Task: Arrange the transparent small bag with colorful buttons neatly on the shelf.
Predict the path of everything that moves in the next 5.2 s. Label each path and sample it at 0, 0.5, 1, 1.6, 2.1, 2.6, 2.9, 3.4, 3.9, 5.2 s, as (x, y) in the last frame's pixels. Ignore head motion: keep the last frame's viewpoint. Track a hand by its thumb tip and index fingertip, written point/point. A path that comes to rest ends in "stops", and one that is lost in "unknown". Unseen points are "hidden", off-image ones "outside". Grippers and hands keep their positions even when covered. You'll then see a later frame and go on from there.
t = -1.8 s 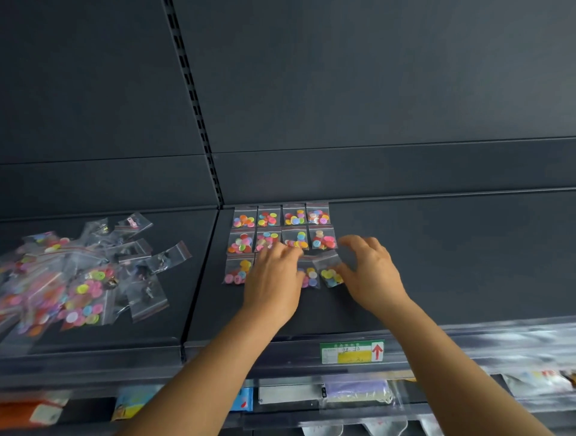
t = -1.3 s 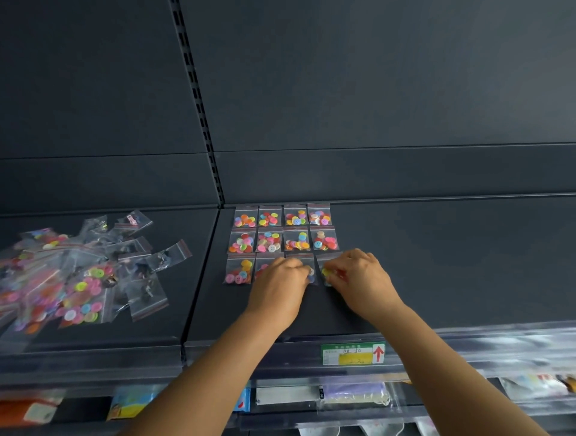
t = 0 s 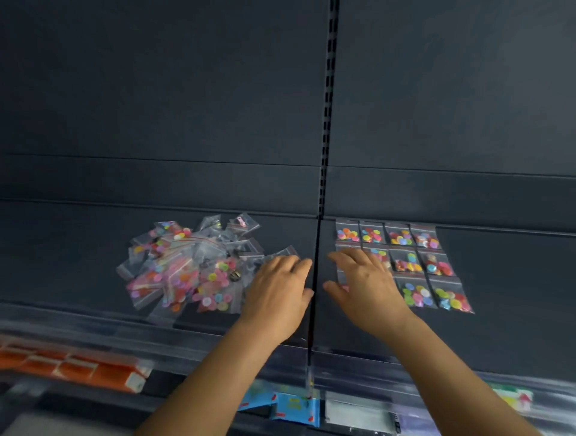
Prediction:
small clear bag of colorful buttons: hidden (220, 272) (219, 269) (215, 253) (263, 263) (338, 284) (342, 304) (354, 319) (358, 322) (347, 321)
small clear bag of colorful buttons: (214, 298) (214, 298) (215, 297) (214, 281) (263, 288) (358, 295) (395, 309) (385, 323) stops
left hand: (314, 282)/(311, 248) (213, 277)/(216, 250) (214, 272)/(218, 247) (212, 256)/(209, 239) (265, 265)/(267, 261) (345, 290)/(342, 286) (340, 289)/(344, 297) (353, 303)/(348, 283) (364, 325)/(366, 306) (186, 287)/(185, 259)
right hand: (322, 279)/(327, 247) (231, 286)/(234, 261) (231, 287)/(236, 280) (236, 260)/(229, 256) (280, 258)/(273, 259) (359, 281)/(361, 294) (402, 288)/(398, 303) (389, 309)/(390, 293) (379, 323)/(375, 323) (204, 290)/(208, 262)

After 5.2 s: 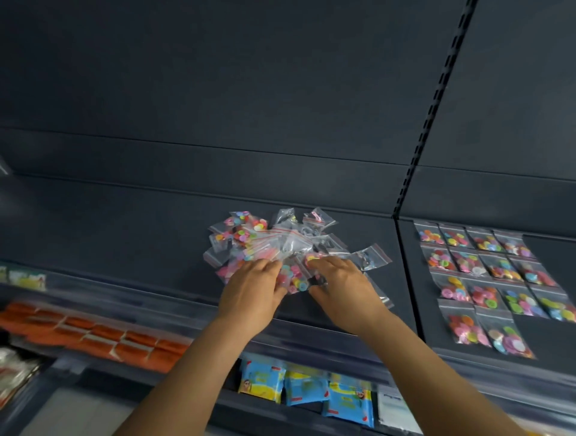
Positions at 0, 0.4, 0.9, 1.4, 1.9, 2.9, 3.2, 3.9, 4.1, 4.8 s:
small clear bag of colorful buttons: hidden (271, 271) (250, 260) (251, 257) (260, 257) (269, 262) (273, 247) (276, 234) (281, 235) (276, 252)
left hand: (289, 278)/(283, 250) (277, 285)/(275, 256) (258, 264)/(259, 255) (256, 261)/(256, 255) (264, 261)/(261, 254) (266, 257)/(268, 251) (269, 244)/(268, 239) (267, 235)/(268, 236) (257, 236)/(266, 241) (275, 246)/(275, 244)
right hand: (309, 283)/(307, 254) (294, 274)/(298, 265) (277, 268)/(282, 252) (276, 242)/(275, 252) (259, 259)/(263, 255) (276, 251)/(277, 254) (285, 251)/(282, 252) (281, 237)/(279, 243) (290, 237)/(285, 242) (283, 250)/(280, 253)

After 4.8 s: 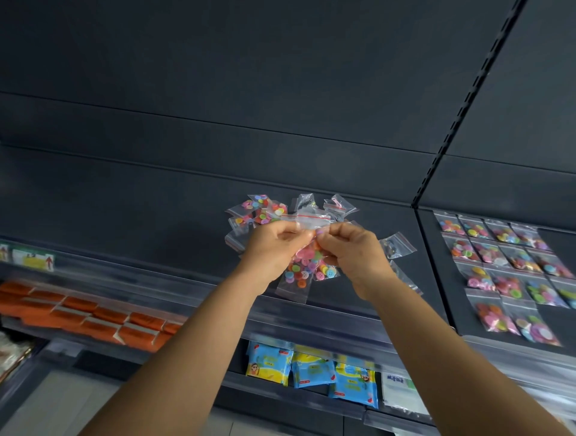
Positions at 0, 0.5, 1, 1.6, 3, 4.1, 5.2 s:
small clear bag of colorful buttons: (309, 237) (274, 248) (257, 250) (299, 236) outside outside outside
small clear bag of colorful buttons: (296, 279) (293, 281) (294, 271) (322, 233) outside outside outside
left hand: (309, 231)/(307, 229) (269, 243)/(270, 248) (252, 242)/(254, 246) (300, 229)/(303, 229) (575, 307)/(559, 297) outside/(571, 320) (351, 250)/(341, 229)
right hand: (316, 236)/(314, 239) (299, 278)/(281, 277) (289, 276)/(286, 274) (320, 227)/(321, 231) outside outside (379, 253)/(368, 231)

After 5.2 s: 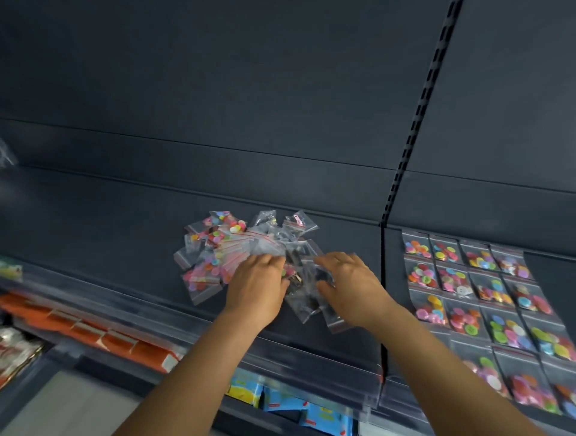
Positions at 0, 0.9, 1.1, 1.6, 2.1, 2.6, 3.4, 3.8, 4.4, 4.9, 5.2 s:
small clear bag of colorful buttons: (288, 271) (259, 253) (257, 250) (253, 251) (245, 246) (234, 233) (226, 249) (217, 253) (243, 244) (345, 230) (450, 237)
small clear bag of colorful buttons: hidden hidden hidden hidden hidden hidden (234, 277) (236, 278) (264, 245) (373, 236) (487, 245)
left hand: (290, 272)/(285, 249) (254, 245)/(252, 229) (250, 238)/(245, 223) (256, 247)/(256, 242) (240, 244)/(239, 234) (240, 247)/(239, 242) (223, 237)/(226, 238) (211, 246)/(217, 246) (255, 248)/(248, 239) (355, 239)/(352, 231) (459, 247)/(453, 239)
right hand: (318, 277)/(312, 253) (274, 248)/(270, 246) (276, 241)/(274, 237) (259, 247)/(256, 248) (264, 244)/(265, 251) (240, 236)/(244, 241) (243, 256)/(241, 247) (244, 278)/(253, 262) (269, 240)/(265, 247) (365, 239)/(365, 240) (478, 239)/(474, 248)

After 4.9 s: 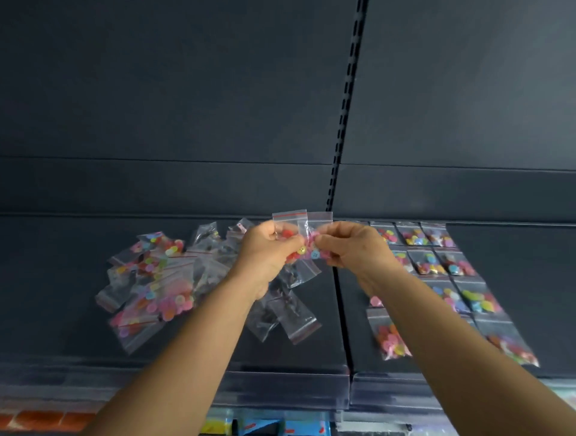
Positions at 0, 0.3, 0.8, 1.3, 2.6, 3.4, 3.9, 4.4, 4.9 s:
small clear bag of colorful buttons: (291, 234) (375, 225) (457, 229) (461, 238) (453, 234) (456, 233) (458, 234) (458, 238) (467, 236)
small clear bag of colorful buttons: (319, 236) (415, 226) (509, 225) (490, 239) (484, 234) (481, 233) (483, 236) (480, 236) (493, 238)
left hand: (302, 241)/(298, 232) (396, 231)/(390, 224) (468, 217)/(467, 220) (468, 225)/(456, 205) (468, 251)/(475, 227) (468, 253)/(476, 232) (469, 257)/(479, 225) (471, 248)/(467, 217) (355, 258)/(342, 221)
right hand: (312, 238)/(312, 240) (410, 221)/(409, 229) (513, 218)/(509, 223) (500, 234)/(495, 222) (487, 238)/(479, 238) (486, 232)/(477, 237) (495, 236)/(483, 239) (488, 235)/(475, 223) (373, 249)/(365, 218)

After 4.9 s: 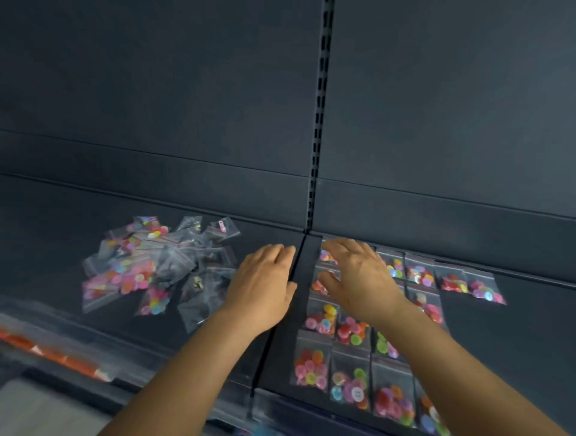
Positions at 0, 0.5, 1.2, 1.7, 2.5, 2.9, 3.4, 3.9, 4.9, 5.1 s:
small clear bag of colorful buttons: hidden hidden (127, 273) (124, 277) (152, 241) (265, 252) (426, 292) (480, 322) (469, 318) (475, 320)
small clear bag of colorful buttons: (137, 274) (126, 274) (113, 273) (115, 264) (150, 238) (275, 252) (490, 303) (536, 330) (526, 327) (533, 328)
left hand: (297, 275)/(295, 235) (172, 269)/(170, 235) (136, 279)/(124, 252) (123, 281)/(118, 257) (157, 239)/(157, 234) (270, 244)/(276, 245) (439, 292)/(432, 270) (479, 311)/(475, 282) (472, 322)/(466, 310) (475, 322)/(463, 297)
right hand: (317, 269)/(321, 237) (196, 271)/(200, 244) (134, 281)/(159, 259) (168, 251)/(168, 249) (202, 233)/(194, 236) (294, 248)/(294, 251) (476, 289)/(474, 303) (520, 320)/(520, 310) (500, 322)/(491, 317) (489, 318)/(489, 297)

